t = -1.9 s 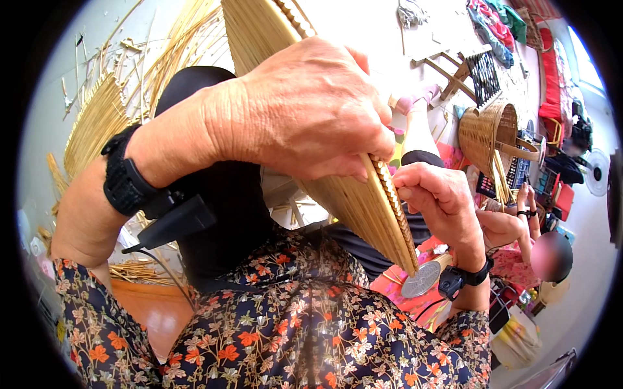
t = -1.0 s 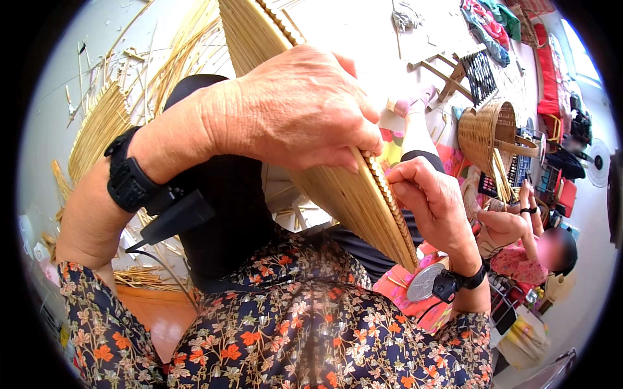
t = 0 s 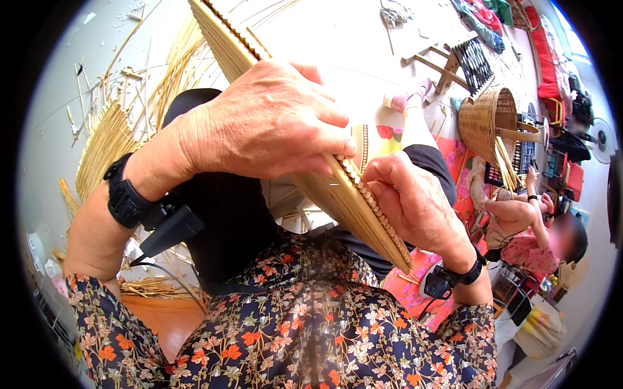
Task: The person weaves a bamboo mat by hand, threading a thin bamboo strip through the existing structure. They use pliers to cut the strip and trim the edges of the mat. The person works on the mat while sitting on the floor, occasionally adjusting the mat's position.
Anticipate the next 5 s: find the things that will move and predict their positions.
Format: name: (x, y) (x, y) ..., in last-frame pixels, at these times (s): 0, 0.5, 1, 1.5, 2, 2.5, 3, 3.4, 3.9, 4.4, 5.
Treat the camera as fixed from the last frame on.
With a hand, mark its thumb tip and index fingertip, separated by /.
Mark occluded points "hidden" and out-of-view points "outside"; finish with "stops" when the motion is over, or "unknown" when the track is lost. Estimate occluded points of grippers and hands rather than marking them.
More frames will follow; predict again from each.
large bamboo stick mat: (311, 165) (311, 156) (311, 159) (334, 103) (355, 118) (376, 132) (380, 123) (398, 120) (398, 126) (396, 121) (393, 102)
needle with white thread: (364, 183) hidden hidden hidden (349, 213) hidden hidden hidden hidden hidden (345, 170)
left hand: (330, 178)/(340, 148) (332, 173)/(348, 143) (328, 170)/(346, 143) (257, 66)/(271, 52) (322, 160)/(339, 144) (333, 197)/(355, 186) (325, 185)/(357, 174) (334, 168)/(372, 145) (331, 167)/(364, 149) (334, 170)/(370, 153) (340, 135)/(358, 102)
right hand: (372, 189)/(367, 174) (358, 205)/(373, 145) (363, 197)/(353, 150) (458, 174)/(497, 149) (372, 210)/(365, 199) (349, 205)/(350, 183) (343, 206)/(344, 183) (352, 186)/(355, 173) (353, 186)/(357, 169) (359, 191)/(365, 175) (359, 179)/(353, 174)

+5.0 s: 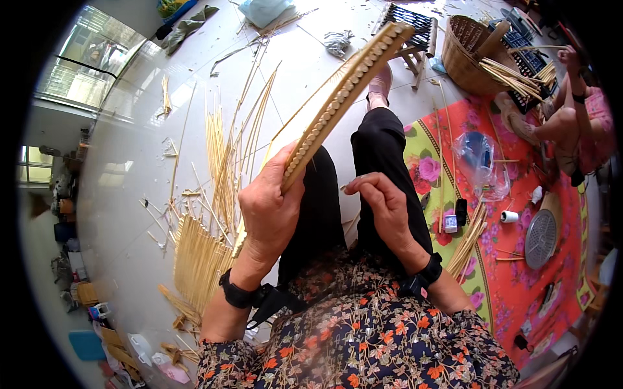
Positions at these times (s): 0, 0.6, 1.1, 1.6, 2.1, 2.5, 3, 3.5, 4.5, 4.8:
large bamboo stick mat: (316, 122) (321, 128) (306, 127) (310, 133) (304, 131) (312, 133) (313, 133) (309, 130) (298, 134) (297, 127)
needle with white thread: (343, 189) (329, 179) (320, 169) (330, 170) (339, 170) (362, 189) (366, 204) (349, 194) (392, 221) (376, 193)
left hand: (300, 168)/(289, 141) (308, 182)/(306, 155) (300, 177)/(294, 150) (310, 185)/(308, 159) (301, 174)/(295, 147) (326, 185)/(330, 154) (355, 210)/(359, 207) (344, 202)/(349, 197) (307, 187)/(315, 161) (270, 161)/(270, 129)
right hand: (359, 189)/(352, 189) (330, 183)/(327, 174) (329, 177)/(327, 173) (331, 185)/(327, 177) (349, 193)/(352, 193) (370, 205)/(380, 203) (369, 222)/(379, 221) (358, 211)/(354, 204) (406, 228)/(405, 232) (407, 194)/(407, 194)

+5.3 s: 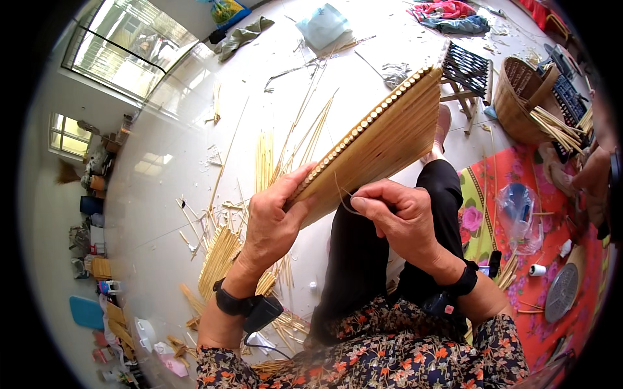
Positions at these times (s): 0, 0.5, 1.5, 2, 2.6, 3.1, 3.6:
large bamboo stick mat: (370, 151) (371, 146) (374, 192) (389, 249) (393, 243) stops
needle with white thread: (347, 199) (342, 191) (394, 241) hidden hidden hidden hidden
left hand: (308, 199)/(310, 165) (311, 199)/(312, 167) (345, 243)/(365, 216) (373, 324)/(379, 312) (373, 321)/(379, 309) stops
right hand: (358, 201)/(356, 201) (356, 194)/(350, 185) (400, 244)/(388, 240) (396, 323)/(400, 327) (411, 317)/(403, 322) stops

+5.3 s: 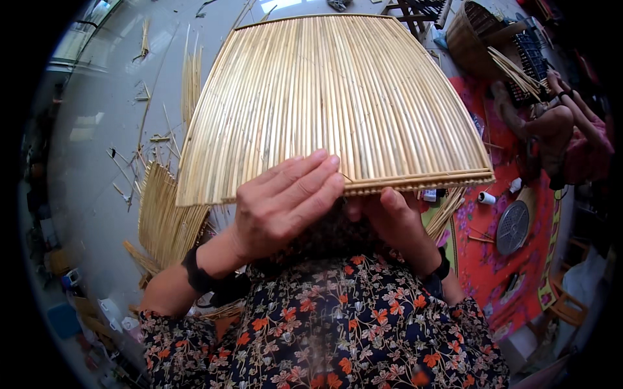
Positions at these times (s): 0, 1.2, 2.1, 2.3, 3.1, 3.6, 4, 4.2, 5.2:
large bamboo stick mat: (326, 97) (301, 89) (301, 88) (301, 87) (304, 83) (291, 90) (287, 85) (288, 82) (317, 66)
needle with white thread: (348, 179) (327, 173) (315, 169) (317, 173) (346, 133) (329, 160) (336, 159) (335, 162) (387, 140)
left hand: (320, 190)/(332, 176) (316, 189)/(319, 185) (308, 180)/(310, 174) (308, 179)/(311, 162) (321, 181)/(332, 166) (261, 191)/(256, 177) (254, 182)/(249, 169) (251, 181)/(245, 164) (202, 135)/(205, 130)
right hand: (380, 194)/(349, 179) (340, 171)/(332, 145) (331, 181)/(323, 166) (322, 181)/(320, 174) (358, 130)/(354, 130) (345, 159)/(346, 158) (352, 157)/(351, 156) (353, 158)/(352, 156) (435, 138)/(440, 124)

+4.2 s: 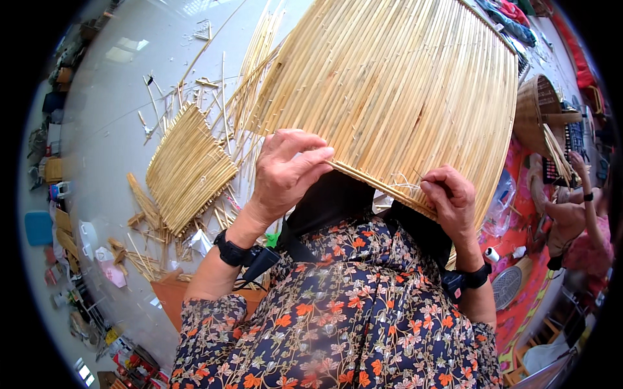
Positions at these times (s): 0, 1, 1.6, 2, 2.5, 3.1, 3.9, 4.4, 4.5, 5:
large bamboo stick mat: (401, 89) (411, 81) (380, 90) (397, 94) (395, 96) (399, 99) (390, 99) stops
needle with white thread: (409, 182) (455, 179) stops
left hand: (325, 168)/(328, 149) (292, 98)/(288, 94) (256, 132)/(257, 128) (279, 166)/(278, 142) (287, 159)/(285, 140) (284, 169)/(289, 147) (277, 138)/(281, 135) stops
right hand: (425, 184)/(425, 182) (492, 195)/(502, 184) (453, 217)/(456, 216) (549, 229)/(535, 222) (550, 215)/(544, 208) (561, 208)/(554, 207) (569, 201)/(565, 201) (565, 199)/(560, 199) (565, 199)/(561, 199) (572, 199)/(566, 200)

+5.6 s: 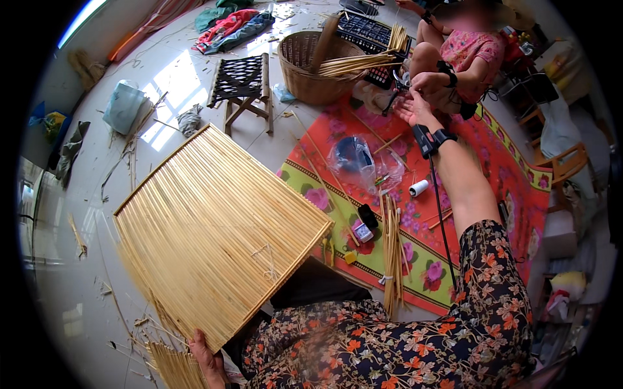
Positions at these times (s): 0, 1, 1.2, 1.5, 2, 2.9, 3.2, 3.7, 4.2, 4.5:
large bamboo stick mat: (214, 229) (219, 231) (206, 234) (199, 218) (207, 240) (210, 255) (213, 266) (206, 263) (205, 256) (207, 254)
black and red pruning shears: (397, 89) (335, 240) (297, 302) (286, 318) (260, 324) (252, 284) (271, 278) (263, 290) (273, 306) (272, 322)
left hand: (193, 330)/(195, 321) (196, 319)/(203, 311) (196, 325)/(202, 312) (178, 316)/(186, 308) (198, 323)/(197, 315) (213, 322)/(214, 314) (220, 329)/(218, 328) (259, 328)/(249, 321) (258, 315)/(253, 315) (260, 313)/(255, 313)
right hand: (407, 84)/(401, 95) (316, 251)/(316, 236) (292, 283)/(290, 278) (282, 295)/(283, 289) (301, 307)/(292, 296) (309, 278)/(274, 280) (320, 266)/(285, 277) (310, 285)/(285, 281) (342, 309)/(319, 294) (345, 321)/(321, 308)

